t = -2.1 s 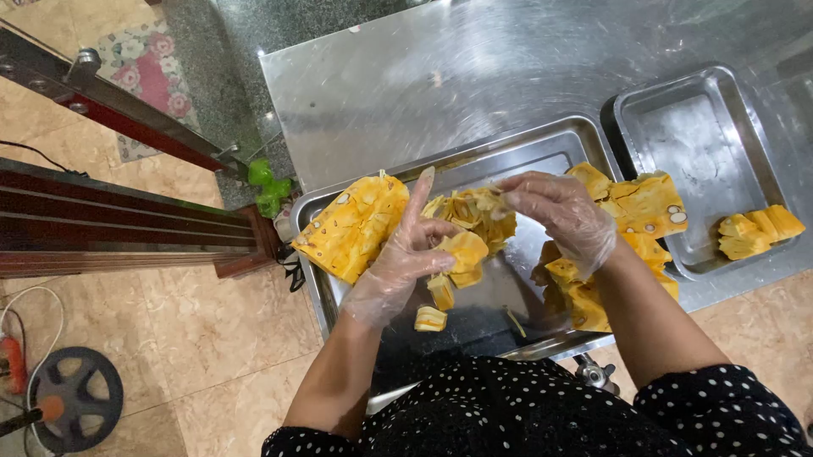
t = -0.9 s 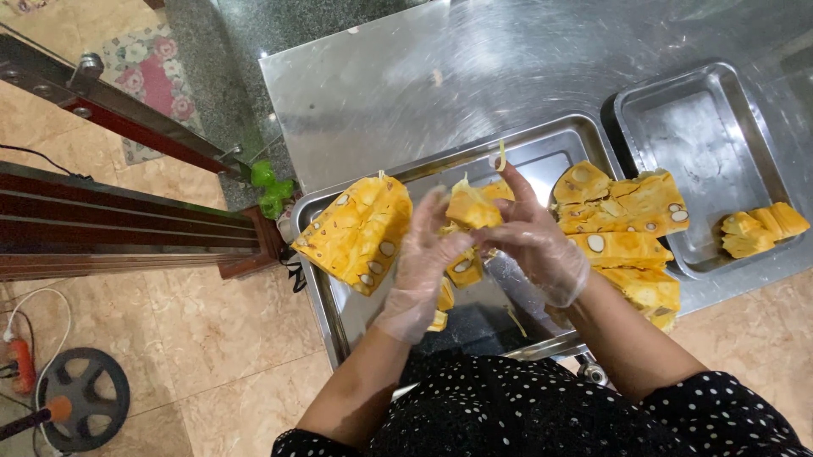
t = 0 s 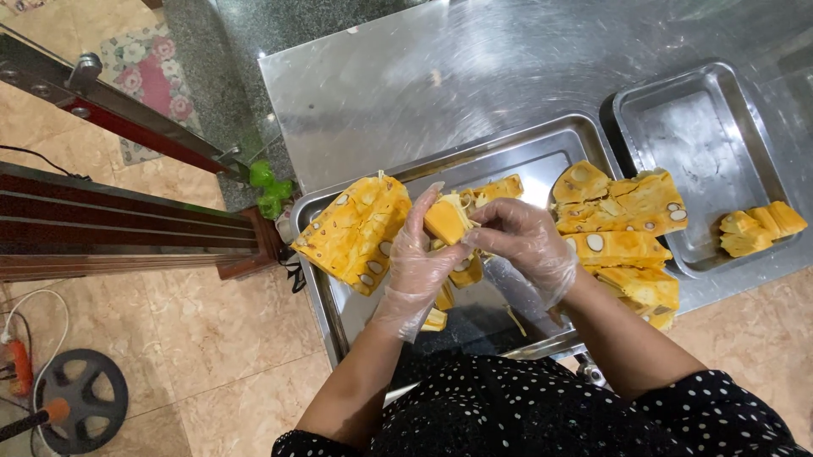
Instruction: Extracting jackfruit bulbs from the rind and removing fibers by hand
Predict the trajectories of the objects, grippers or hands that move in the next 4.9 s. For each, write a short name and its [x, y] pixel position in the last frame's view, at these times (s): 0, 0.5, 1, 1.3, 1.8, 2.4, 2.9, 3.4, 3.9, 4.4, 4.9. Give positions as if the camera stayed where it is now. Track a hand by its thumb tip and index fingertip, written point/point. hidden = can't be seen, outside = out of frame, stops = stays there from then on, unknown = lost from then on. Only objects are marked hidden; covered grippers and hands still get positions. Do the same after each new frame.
yellow jackfruit bulb: [446, 221] [449, 222] [450, 228] [456, 236] [454, 251] [436, 253] [452, 214] [456, 216] [442, 223] [448, 214] [447, 215]
left hand: [473, 245]/[430, 185] [476, 248]/[435, 187] [474, 264]/[446, 193] [462, 265]/[452, 196] [443, 289]/[462, 213] [419, 263]/[450, 217] [478, 246]/[443, 182] [478, 249]/[443, 185] [442, 245]/[445, 189] [462, 243]/[436, 189] [461, 243]/[438, 189]
right hand: [458, 240]/[466, 223] [463, 239]/[466, 231] [484, 229]/[480, 225] [503, 208]/[504, 203] [495, 214]/[493, 210] [473, 223]/[482, 219] [474, 239]/[481, 227] [479, 233]/[487, 226] [507, 205]/[511, 204] [467, 239]/[475, 228] [468, 235]/[477, 226]

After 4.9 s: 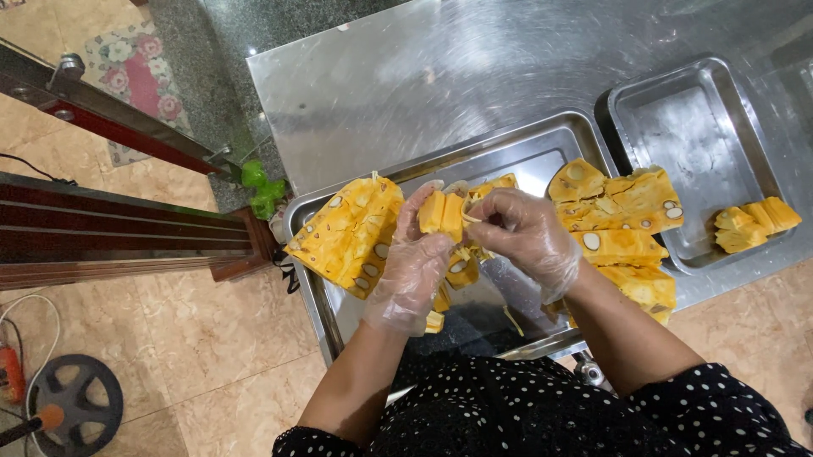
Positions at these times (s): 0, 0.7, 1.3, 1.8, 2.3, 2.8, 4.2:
yellow jackfruit bulb: [441, 213] [390, 208] [441, 198] [444, 204] [433, 207] [433, 201] [710, 178]
left hand: [455, 242]/[431, 187] [363, 211]/[419, 184] [416, 204]/[459, 179] [435, 208]/[455, 194] [416, 209]/[442, 195] [412, 201]/[450, 188] [426, 265]/[431, 273]
right hand: [463, 233]/[471, 224] [501, 215]/[500, 201] [479, 231]/[483, 231] [468, 239]/[473, 229] [532, 221]/[524, 214] [504, 242]/[522, 241] [681, 184]/[723, 169]

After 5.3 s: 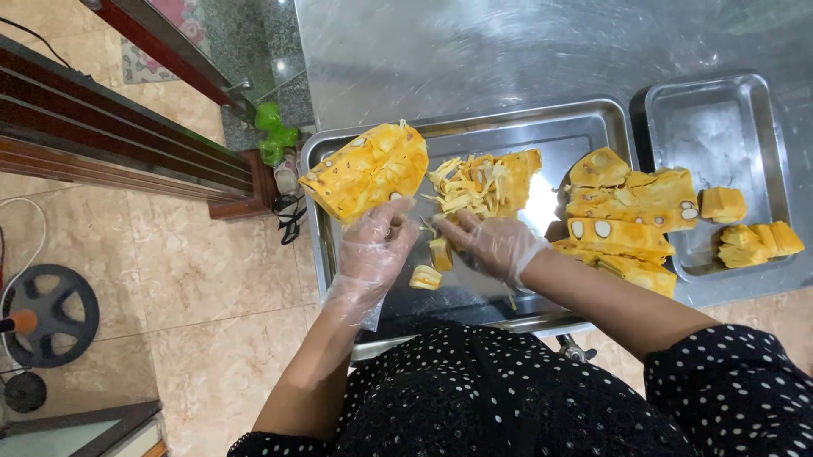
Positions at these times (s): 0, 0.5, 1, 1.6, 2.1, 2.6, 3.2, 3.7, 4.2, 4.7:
yellow jackfruit bulb with cut end: [457, 232] [476, 202] [469, 202] [478, 216] [472, 223] [469, 222] [471, 220] [470, 218] [465, 206] [473, 199]
left hand: [414, 224]/[408, 203] [453, 229]/[446, 203] [454, 208]/[459, 185] [462, 211]/[470, 186] [472, 214]/[476, 201] [477, 233]/[481, 207] [481, 227]/[487, 214] [473, 231]/[479, 216] [476, 216]/[472, 193] [460, 217]/[476, 184]
right hand: [467, 245]/[431, 214] [473, 230]/[493, 153] [525, 198]/[533, 177] [499, 221]/[486, 189] [484, 232]/[476, 209] [491, 228]/[472, 204] [492, 232]/[487, 223] [490, 227]/[483, 220] [480, 218]/[476, 204] [495, 213]/[488, 192]

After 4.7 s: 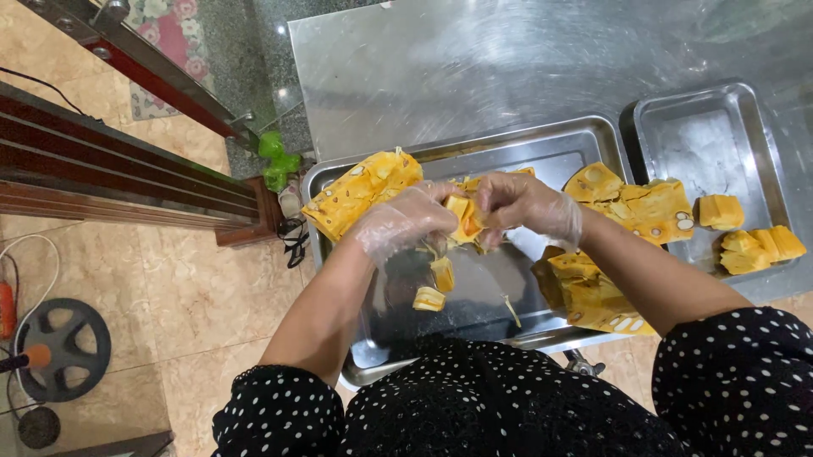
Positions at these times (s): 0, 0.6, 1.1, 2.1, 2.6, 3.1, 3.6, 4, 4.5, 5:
yellow jackfruit bulb with cut end: [465, 218] [468, 197] [471, 218] [470, 214] [473, 204] [470, 221] [453, 197] [455, 201] [460, 204] [461, 208]
left hand: [451, 238]/[467, 204] [478, 222]/[471, 191] [449, 232]/[481, 204] [487, 195]/[466, 189] [493, 213]/[481, 205] [470, 224]/[478, 202] [444, 194]/[456, 174] [439, 188]/[461, 175] [451, 181]/[466, 167] [452, 191]/[469, 171]
right hand: [487, 231]/[478, 211] [484, 202]/[468, 181] [499, 224]/[481, 217] [471, 221]/[474, 205] [482, 209]/[485, 190] [505, 214]/[492, 206] [501, 229]/[501, 225] [497, 200]/[490, 195] [475, 217]/[481, 215] [477, 219]/[483, 214]

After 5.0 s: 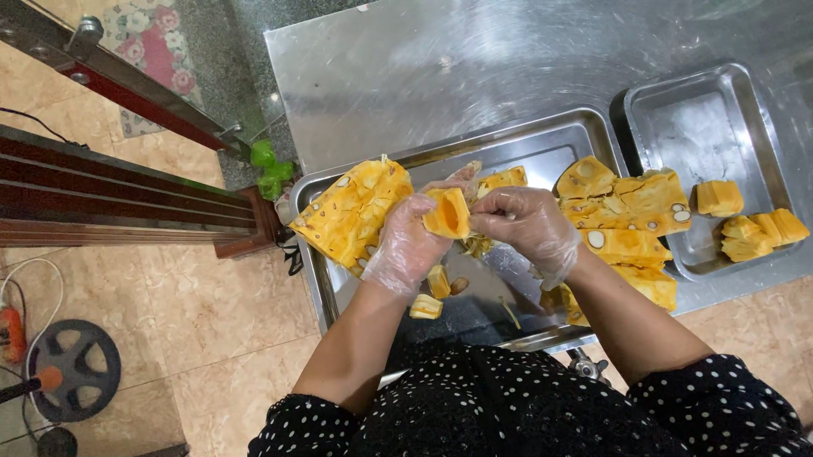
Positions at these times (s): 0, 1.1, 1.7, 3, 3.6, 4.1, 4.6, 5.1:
yellow jackfruit bulb with cut end: [447, 213] [459, 194] [455, 202] [459, 206] [444, 200] [450, 195] stops
left hand: [437, 196]/[454, 174] [478, 212]/[440, 168] [475, 210]/[446, 181] [470, 218]/[458, 182] [448, 205]/[428, 175] [462, 206]/[439, 174] [458, 209]/[432, 179] [466, 213]/[436, 178]
right hand: [464, 224]/[469, 218] [493, 207]/[498, 227] [483, 205]/[481, 198] [482, 212]/[474, 211] [487, 208]/[487, 197] [467, 210]/[480, 197] [528, 203]/[520, 198] [473, 204]/[477, 204]

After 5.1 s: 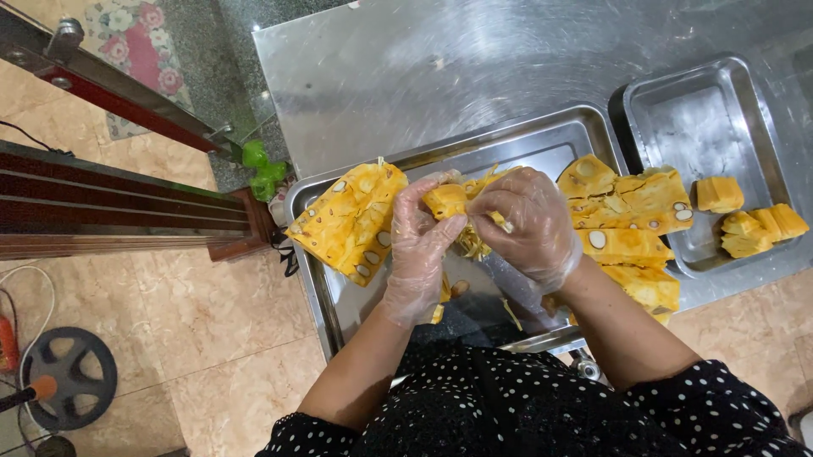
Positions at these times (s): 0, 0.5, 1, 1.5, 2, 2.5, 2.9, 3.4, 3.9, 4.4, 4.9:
yellow jackfruit bulb with cut end: [446, 201] [448, 200] [449, 201] [448, 201] [450, 207] [432, 205] [440, 209] [449, 215] [456, 221] [457, 215] [464, 229]
left hand: [462, 217]/[430, 181] [464, 216]/[430, 179] [463, 219]/[430, 181] [460, 217]/[426, 180] [459, 218]/[431, 178] [420, 205]/[418, 178] [433, 214]/[423, 182] [440, 224]/[433, 184] [451, 231]/[454, 183] [453, 220]/[454, 181] [456, 234]/[479, 188]
right hand: [469, 207]/[473, 207] [476, 208]/[482, 208] [472, 205]/[479, 210] [520, 208]/[512, 204] [476, 223]/[486, 224] [497, 197]/[501, 197] [470, 226]/[472, 201] [476, 227]/[480, 214] [480, 227]/[480, 224] [478, 229]/[474, 216] [489, 246]/[485, 243]

